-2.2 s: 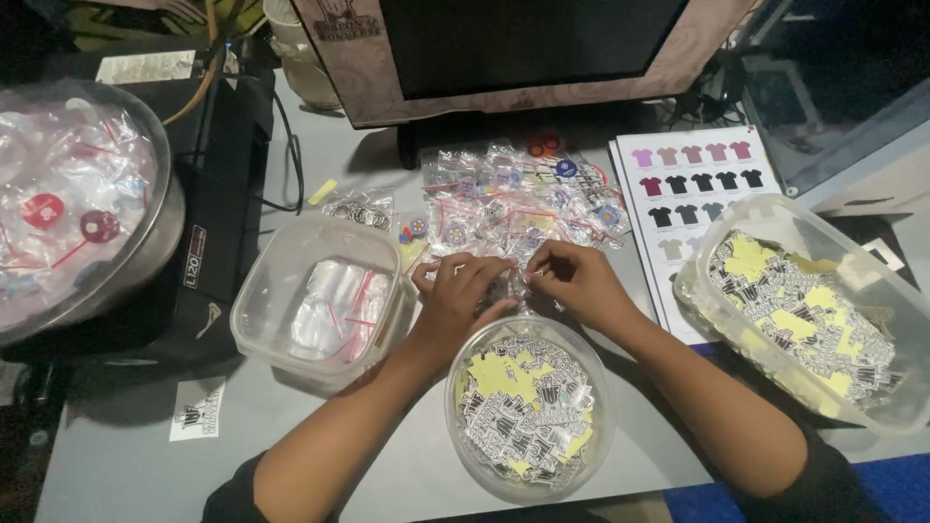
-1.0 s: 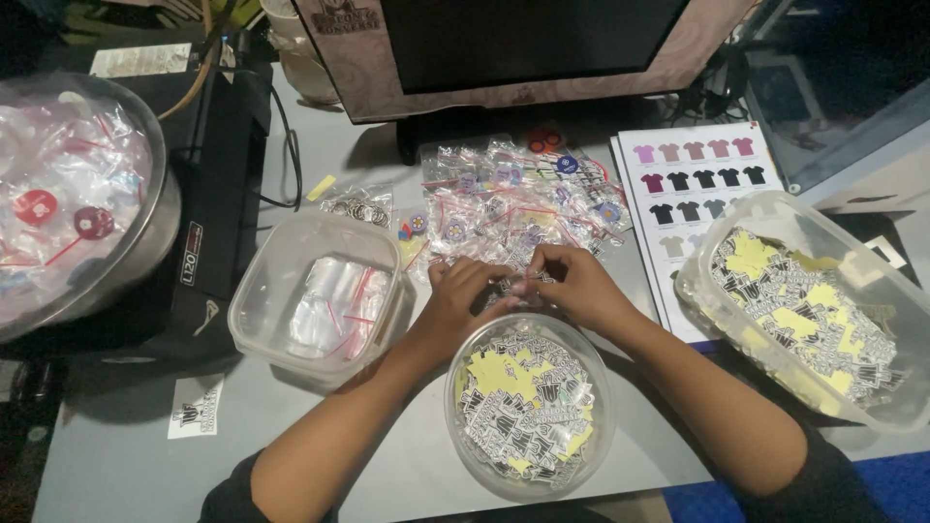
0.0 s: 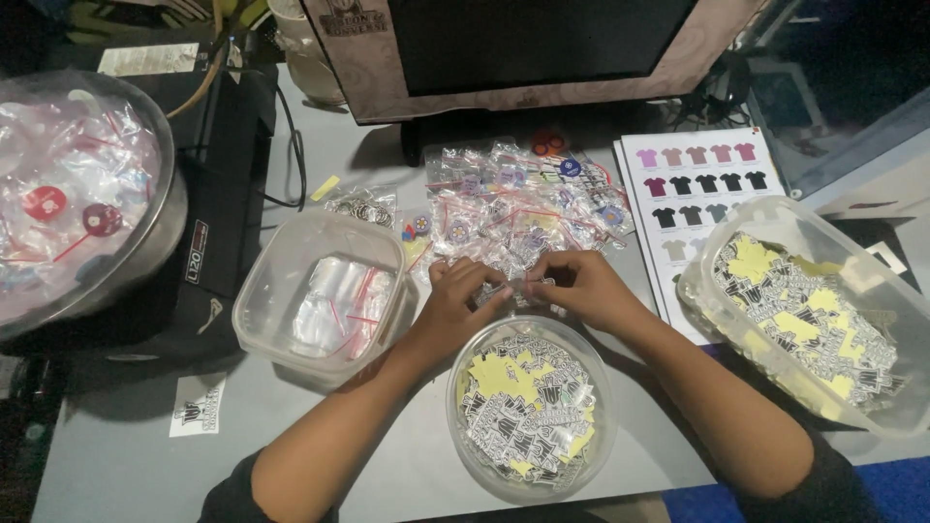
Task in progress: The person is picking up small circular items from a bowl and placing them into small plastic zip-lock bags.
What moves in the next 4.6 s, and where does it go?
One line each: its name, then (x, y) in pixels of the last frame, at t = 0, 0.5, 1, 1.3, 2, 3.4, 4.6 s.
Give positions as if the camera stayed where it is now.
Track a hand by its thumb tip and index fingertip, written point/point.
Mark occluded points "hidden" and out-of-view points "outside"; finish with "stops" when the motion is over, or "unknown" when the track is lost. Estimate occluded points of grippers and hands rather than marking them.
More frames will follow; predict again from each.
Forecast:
small clear zip-lock bag with printed sticker: (517, 293) (518, 293) (519, 292) (518, 291) (517, 285) (542, 230) (542, 230)
left hand: (514, 299)/(507, 288) (513, 302)/(506, 290) (516, 303)/(507, 290) (516, 303)/(508, 287) (498, 289)/(503, 271) (494, 289)/(504, 269) (290, 299)/(307, 299)
right hand: (522, 298)/(523, 284) (528, 302)/(530, 292) (527, 295)/(525, 285) (528, 299)/(526, 291) (531, 284)/(524, 282) (589, 229)/(598, 212) (579, 240)/(577, 233)

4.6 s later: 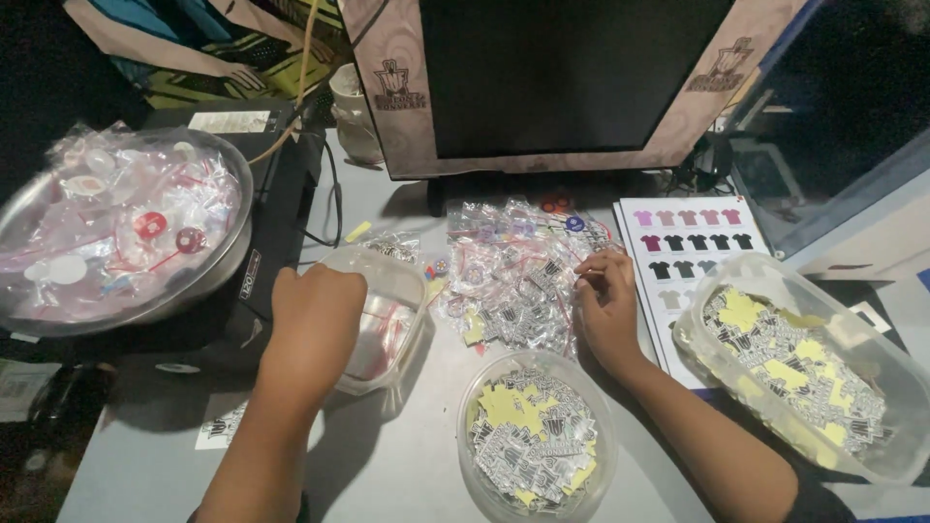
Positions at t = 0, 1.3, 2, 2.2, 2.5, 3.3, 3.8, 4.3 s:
left hand: (326, 318)/(341, 319) (517, 327)/(531, 300) (511, 320)/(511, 316) (512, 315)/(508, 315) (509, 313)/(508, 314) (521, 325)/(514, 303) (515, 314)/(511, 320) (510, 315)/(505, 311)
right hand: (579, 283)/(577, 276) (519, 328)/(521, 330) (519, 325)/(517, 321) (521, 323)/(517, 316) (525, 322)/(522, 310) (525, 325)/(527, 312) (520, 324)/(515, 315) (533, 305)/(530, 305)

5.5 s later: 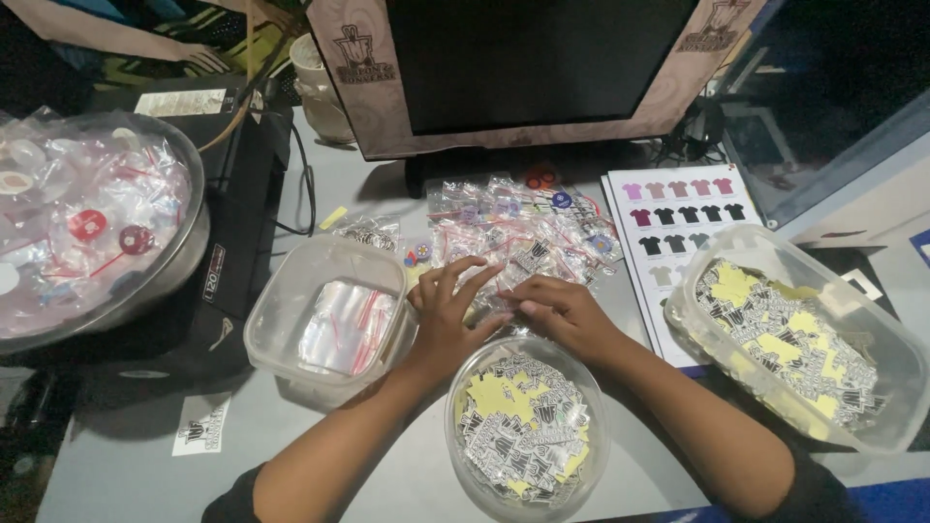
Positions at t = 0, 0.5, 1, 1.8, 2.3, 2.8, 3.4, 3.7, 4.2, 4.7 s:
black-and-white logo sticker: hidden hidden hidden (531, 287) (515, 287) (513, 293) (514, 304) stops
left hand: (508, 320)/(500, 269) (503, 316)/(495, 279) (506, 318)/(493, 275) (504, 319)/(491, 273) (510, 323)/(495, 276) (508, 323)/(501, 279) (510, 325)/(509, 284) (512, 324)/(509, 286) (515, 326)/(511, 287) (513, 327)/(505, 280)
right hand: (521, 303)/(502, 302) (528, 293)/(500, 296) (493, 409)/(502, 388) (555, 270)/(550, 275) (525, 291)/(537, 282) (514, 305)/(518, 295) (520, 304)/(520, 293) (518, 301)/(515, 288) (511, 309)/(515, 299) (507, 303)/(508, 296)

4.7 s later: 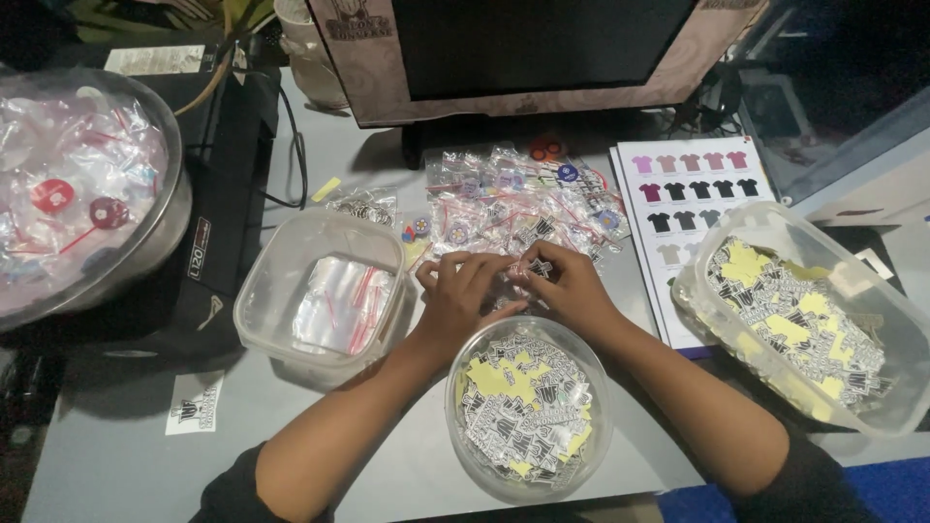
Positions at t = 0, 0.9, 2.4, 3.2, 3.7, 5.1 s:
small clear zip-lock bag with red strip: (514, 283) (513, 285) (512, 284) (498, 267) (489, 275) (508, 282)
left hand: (517, 306)/(511, 258) (512, 297)/(504, 264) (522, 308)/(513, 263) (506, 285)/(484, 241) (507, 287)/(495, 248) (519, 304)/(514, 255)
right hand: (512, 282)/(514, 275) (509, 290)/(512, 285) (515, 286)/(514, 271) (545, 265)/(547, 237) (488, 395)/(499, 369) (525, 287)/(528, 276)

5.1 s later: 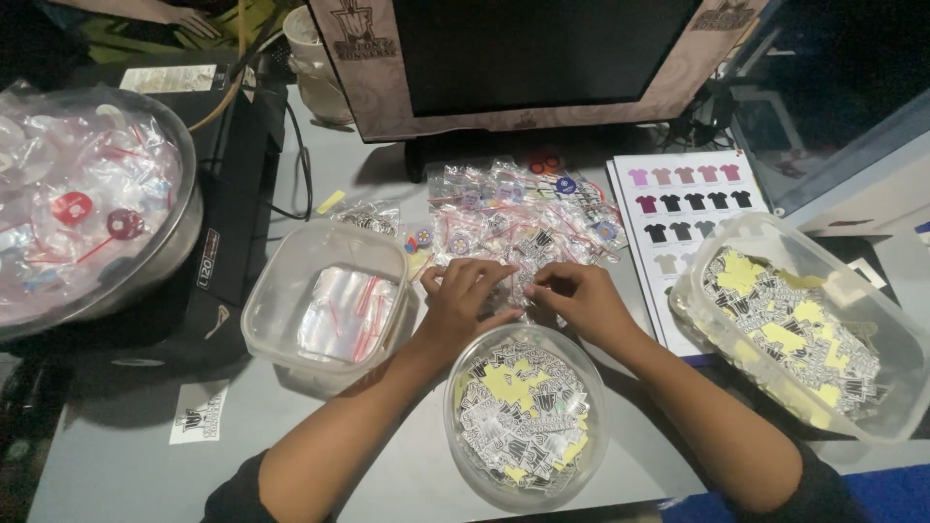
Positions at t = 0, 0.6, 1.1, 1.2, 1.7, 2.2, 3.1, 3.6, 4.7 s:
left hand: (519, 313)/(514, 266) (518, 310)/(514, 265) (520, 313)/(517, 270) (520, 315)/(519, 271) (521, 314)/(521, 274) (520, 311)/(516, 269) (497, 291)/(502, 261) (498, 291)/(504, 266) (506, 298)/(502, 264)

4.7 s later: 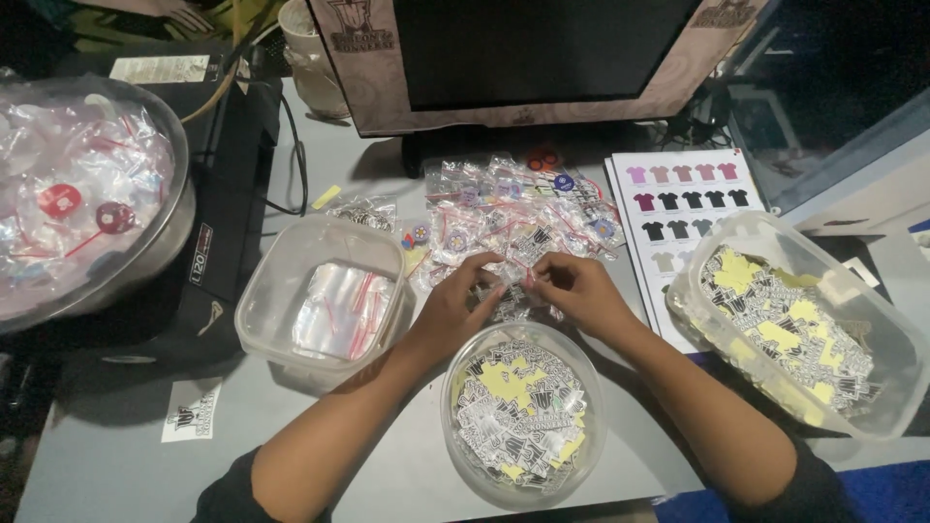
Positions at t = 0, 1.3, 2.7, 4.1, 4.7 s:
small clear zip-lock bag with red strip: (514, 289) (514, 292) (515, 287) (493, 289) (492, 287)
left hand: (504, 295)/(501, 261) (508, 297)/(504, 262) (518, 309)/(505, 268) (512, 303)/(497, 261) (512, 304)/(499, 262)
right hand: (525, 295)/(524, 283) (528, 296)/(522, 287) (538, 289)/(537, 269) (507, 367)/(504, 365) (518, 362)/(518, 357)

